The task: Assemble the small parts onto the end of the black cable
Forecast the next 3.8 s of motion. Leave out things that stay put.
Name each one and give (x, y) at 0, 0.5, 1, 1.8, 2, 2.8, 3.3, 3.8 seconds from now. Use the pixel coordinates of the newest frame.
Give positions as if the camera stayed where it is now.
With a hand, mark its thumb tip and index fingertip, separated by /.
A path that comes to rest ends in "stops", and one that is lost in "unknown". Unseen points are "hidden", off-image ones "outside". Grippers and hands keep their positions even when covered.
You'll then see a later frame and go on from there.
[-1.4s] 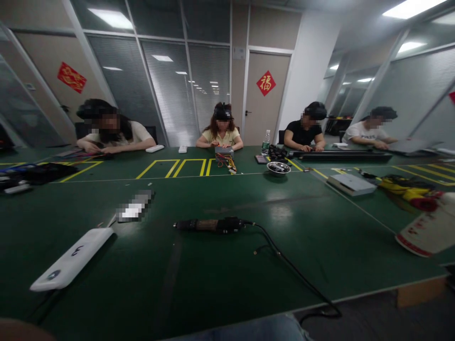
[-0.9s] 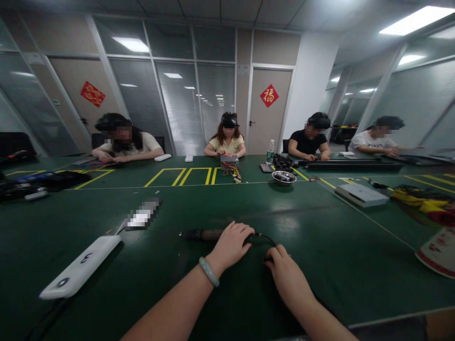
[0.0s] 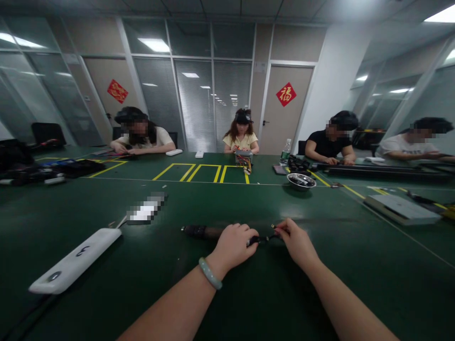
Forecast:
right hand: (244, 229)/(243, 230) (232, 240)/(229, 242) (231, 242)/(228, 243) (229, 242)/(226, 243) (229, 242)/(227, 244) (231, 243)/(231, 247) (239, 222)/(236, 223) (233, 240)/(232, 243)

